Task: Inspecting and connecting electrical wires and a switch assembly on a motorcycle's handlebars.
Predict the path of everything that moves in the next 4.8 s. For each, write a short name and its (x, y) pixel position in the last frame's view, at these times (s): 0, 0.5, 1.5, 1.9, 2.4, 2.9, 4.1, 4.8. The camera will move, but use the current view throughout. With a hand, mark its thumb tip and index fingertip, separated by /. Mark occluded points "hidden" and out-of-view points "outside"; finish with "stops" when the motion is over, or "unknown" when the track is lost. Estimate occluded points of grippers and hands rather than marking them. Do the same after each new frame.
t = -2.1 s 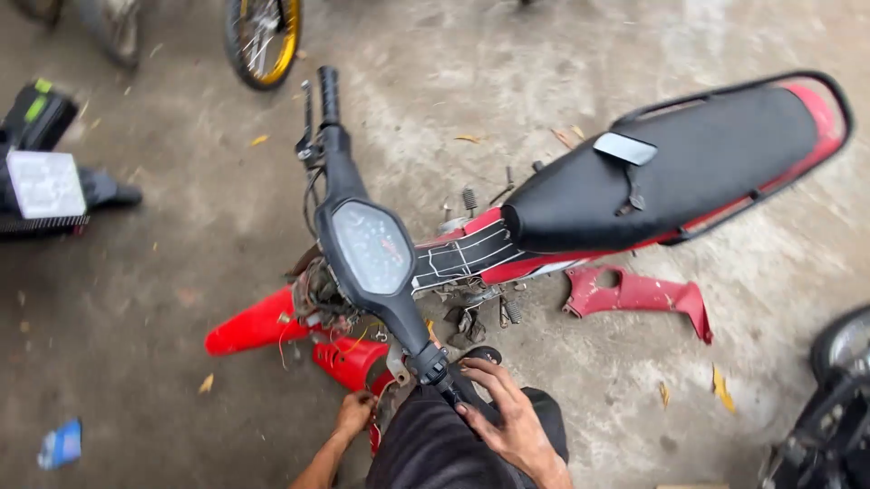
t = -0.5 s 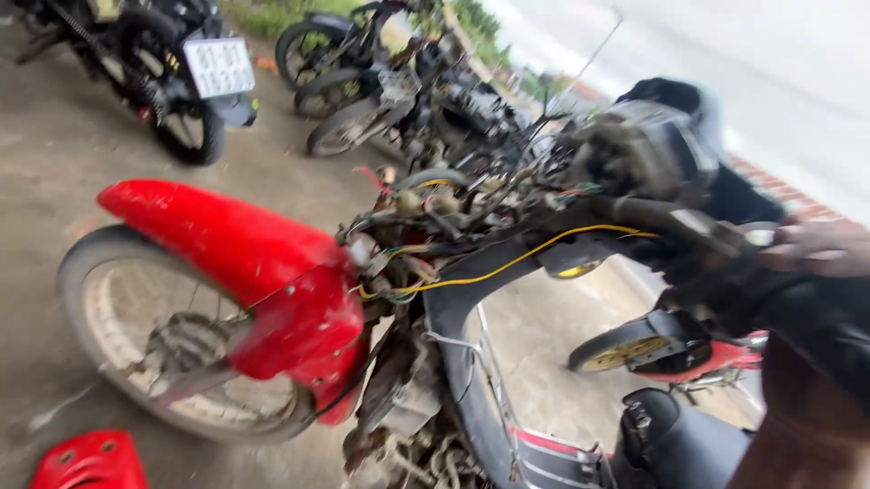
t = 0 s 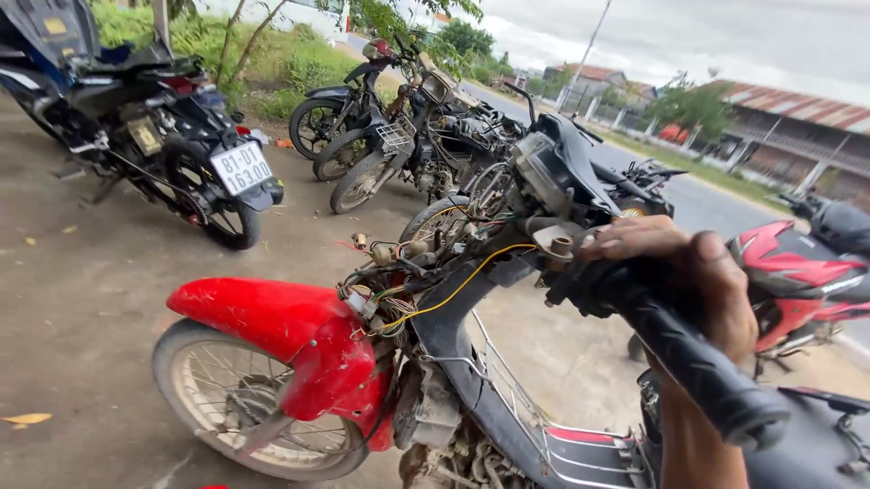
yellow-handled screwdriver: hidden (461, 429) (470, 406) (458, 408) (474, 408) (472, 407) (475, 412) (479, 415)
right hand: (710, 239)/(609, 262) (543, 399)/(535, 340) (494, 398)/(468, 385) (476, 402)/(492, 404) (474, 383)/(511, 395) (487, 379)/(490, 340) (510, 390)/(473, 352) (484, 381)/(515, 380)

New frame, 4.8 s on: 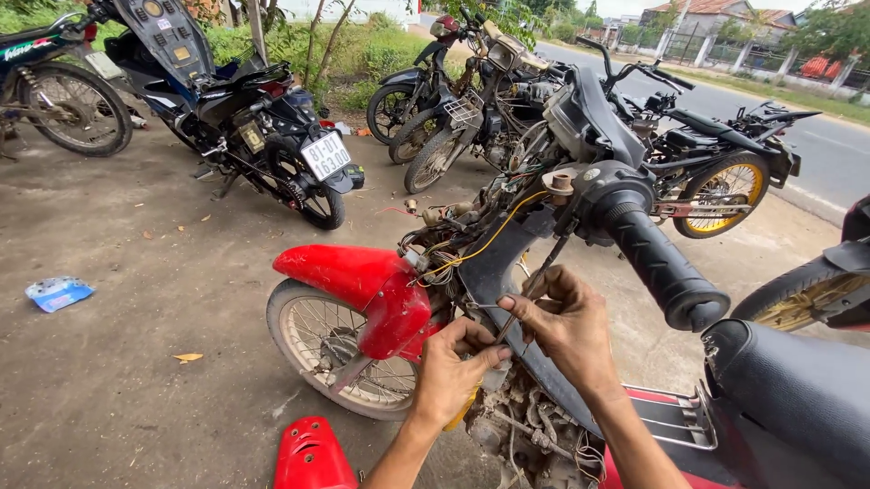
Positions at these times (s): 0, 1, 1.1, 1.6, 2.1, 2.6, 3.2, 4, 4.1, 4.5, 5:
yellow-handled screwdriver: (503, 333) (532, 344) (535, 338) (535, 339) (530, 331) (522, 329) (537, 321) (534, 320) (543, 318) (540, 316) (538, 310)
left hand: (510, 354)/(493, 341) (514, 384)/(518, 362) (510, 387)/(511, 369) (496, 401)/(494, 373) (483, 387)/(464, 357) (485, 373)/(491, 354) (536, 342)/(525, 335) (540, 336)/(530, 330) (541, 332)/(543, 335) (542, 325)/(542, 328) (539, 321)/(539, 326)
right hand: (502, 301)/(530, 302) (582, 271)/(571, 255) (583, 271)/(573, 254) (599, 257)/(581, 244) (630, 254)/(605, 237) (566, 307)/(541, 292) (529, 306)/(567, 316) (535, 294)/(547, 294) (545, 293)/(534, 280) (546, 285)/(541, 286) (544, 286)/(531, 269)

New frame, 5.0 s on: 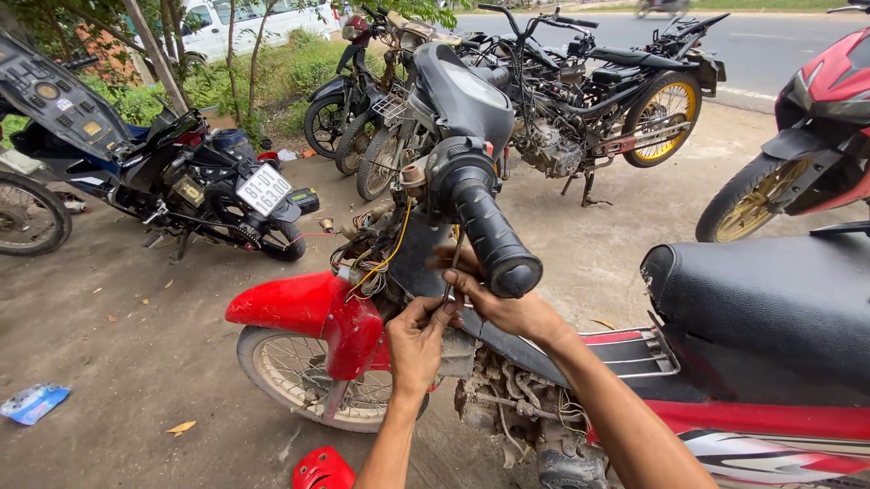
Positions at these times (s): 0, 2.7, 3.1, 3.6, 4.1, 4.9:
left hand: (453, 302)/(455, 308) (479, 390)/(482, 369) (431, 218)/(440, 193) (422, 215)/(430, 191) stops
right hand: (441, 270)/(432, 255) (449, 156)/(448, 142) (424, 155)/(447, 123) (412, 165)/(447, 123) (391, 177)/(428, 101) (405, 193)/(423, 126)

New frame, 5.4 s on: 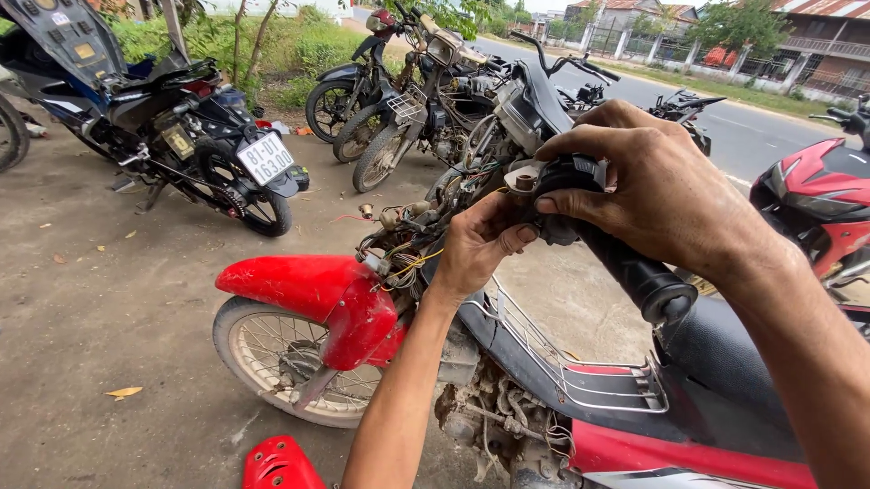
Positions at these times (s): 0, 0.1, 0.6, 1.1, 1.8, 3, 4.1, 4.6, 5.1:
black handlebar switch housing: (568, 194) (566, 195) (561, 193) (559, 206) (561, 205) (493, 247) (479, 237) stops
left hand: (531, 231)/(534, 198) (529, 232)/(533, 197) (557, 242)/(533, 208) (532, 254)/(539, 195) (535, 260)/(535, 197) (492, 277)/(474, 222) (430, 236)/(447, 198) (427, 235)/(448, 199) (437, 245)/(448, 199)
right hand: (542, 206)/(536, 157) (540, 205)/(537, 157) (543, 192)/(545, 149) (532, 215)/(548, 177) (536, 234)/(556, 160) (517, 261)/(534, 212) (502, 268)/(536, 223) stops

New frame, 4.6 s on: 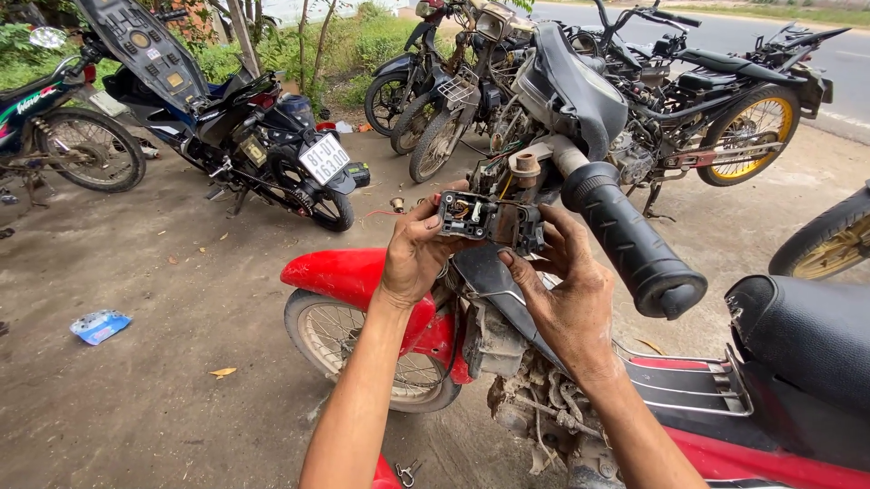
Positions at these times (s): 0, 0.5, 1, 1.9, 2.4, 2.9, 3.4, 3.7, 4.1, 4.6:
left hand: (439, 223)/(462, 184) (446, 234)/(460, 184) (461, 243)/(463, 187) (440, 233)/(447, 204) (441, 227)/(445, 207) (439, 228)/(441, 205) (430, 225)/(449, 210) (430, 214)/(455, 204) (436, 206)/(464, 211) (444, 220)/(467, 227)
right hand: (506, 254)/(546, 207) (511, 256)/(547, 209) (521, 254)/(549, 207) (514, 252)/(547, 208) (514, 254)/(549, 212) (512, 253)/(548, 214) (511, 248)/(550, 205) (501, 258)/(573, 210) (456, 237)/(455, 238) (470, 250)/(481, 236)

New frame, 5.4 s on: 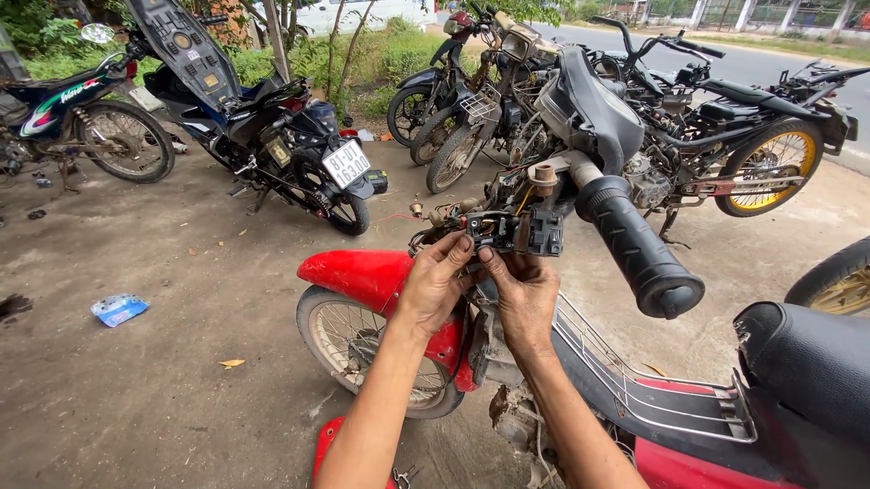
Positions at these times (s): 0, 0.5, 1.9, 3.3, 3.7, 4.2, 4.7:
black handlebar switch housing: (514, 231) (516, 233) (532, 241) (524, 229) (524, 231) (517, 233) (512, 235)
left hand: (466, 239)/(472, 233) (474, 236)/(487, 233) (376, 251)/(367, 235) (490, 240)/(490, 240) (489, 239)/(487, 243) (468, 239)/(469, 236) (467, 237)/(471, 234)
right hand: (478, 244)/(489, 236) (503, 245)/(495, 241) (511, 257)/(518, 237) (506, 237)/(512, 220) (506, 239)/(515, 223) (499, 237)/(511, 218) (492, 244)/(497, 230)

